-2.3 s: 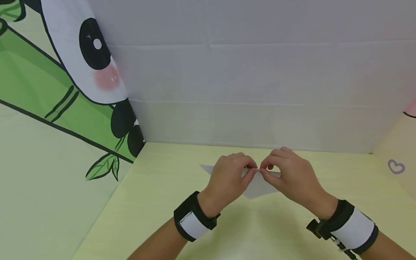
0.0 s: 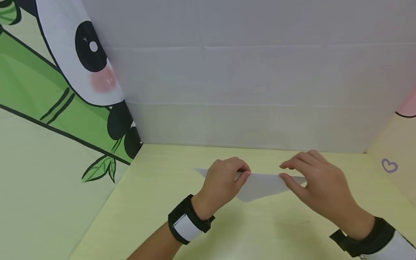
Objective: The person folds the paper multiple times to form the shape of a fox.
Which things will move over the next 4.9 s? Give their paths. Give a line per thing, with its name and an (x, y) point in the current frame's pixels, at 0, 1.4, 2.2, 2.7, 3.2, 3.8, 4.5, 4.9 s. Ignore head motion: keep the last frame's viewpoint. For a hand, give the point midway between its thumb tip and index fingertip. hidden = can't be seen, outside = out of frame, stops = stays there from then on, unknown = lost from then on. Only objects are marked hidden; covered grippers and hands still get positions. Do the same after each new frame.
folded white paper: (251, 185) (267, 188) (277, 190) (281, 189) (280, 191) (264, 186) (256, 197) (254, 204)
left hand: (242, 175) (234, 176) (218, 173) (212, 170) (227, 170) (213, 167) (207, 179) (208, 186)
right hand: (275, 172) (264, 179) (278, 182) (283, 182) (280, 182) (293, 183) (293, 188) (288, 193)

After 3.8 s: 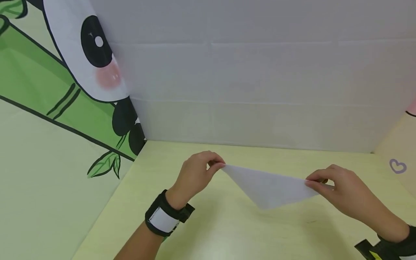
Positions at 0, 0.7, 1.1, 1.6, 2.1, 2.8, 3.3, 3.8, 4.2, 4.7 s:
folded white paper: (270, 187) (261, 197) (258, 204) (256, 209) (253, 211) (251, 211) (251, 211) (251, 209) (251, 209) (252, 205)
left hand: (218, 166) (212, 178) (212, 185) (213, 188) (230, 200) (237, 221) (236, 220) (237, 217) (238, 213) (236, 211)
right hand: (300, 184) (299, 189) (293, 194) (286, 200) (270, 201) (246, 218) (247, 217) (247, 215) (248, 215) (259, 215)

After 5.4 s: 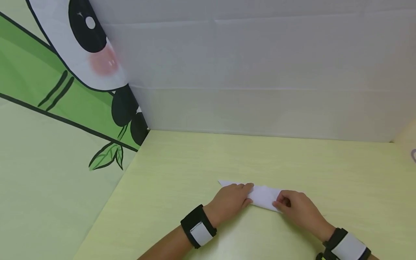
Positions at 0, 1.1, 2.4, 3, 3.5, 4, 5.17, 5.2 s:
left hand: (245, 194) (249, 204) (250, 197) (251, 199) (253, 203) stops

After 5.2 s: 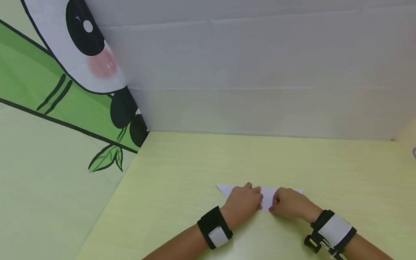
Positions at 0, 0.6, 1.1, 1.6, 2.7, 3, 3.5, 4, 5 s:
left hand: (252, 204) (252, 204) (253, 203) (251, 203) (251, 201) (251, 203) (251, 206) (244, 207) (227, 205)
right hand: (268, 211) (281, 212) (275, 208) (262, 210) stops

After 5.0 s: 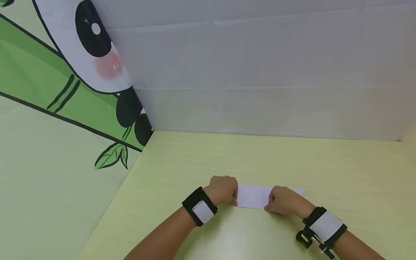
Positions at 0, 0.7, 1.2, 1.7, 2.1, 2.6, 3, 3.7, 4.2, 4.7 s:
folded white paper: (261, 197) (261, 197) (267, 194) (268, 193) (265, 198) (266, 198) (267, 195) (269, 192) (274, 181) (271, 179)
left hand: (228, 204) (244, 207) (255, 202) (255, 199) (252, 204) (253, 207) (252, 202) (250, 196) (261, 174) (263, 170)
right hand: (263, 209) (263, 209) (265, 205) (269, 204) (273, 209) (279, 209) (276, 204) (273, 195) (281, 178) (269, 171)

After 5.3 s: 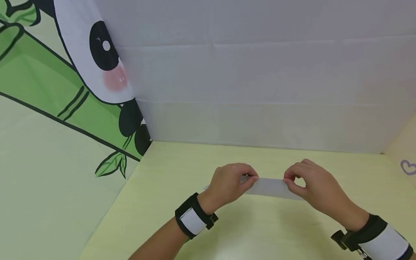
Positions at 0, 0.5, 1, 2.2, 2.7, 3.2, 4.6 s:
folded white paper: (262, 187) (265, 190) (264, 190) (270, 190) (281, 189) (277, 191) (261, 192)
left hand: (250, 179) (255, 183) (255, 180) (240, 180) (233, 172) (247, 178) (233, 185)
right hand: (280, 182) (269, 183) (265, 183) (274, 185) (283, 183) (276, 183) (273, 194)

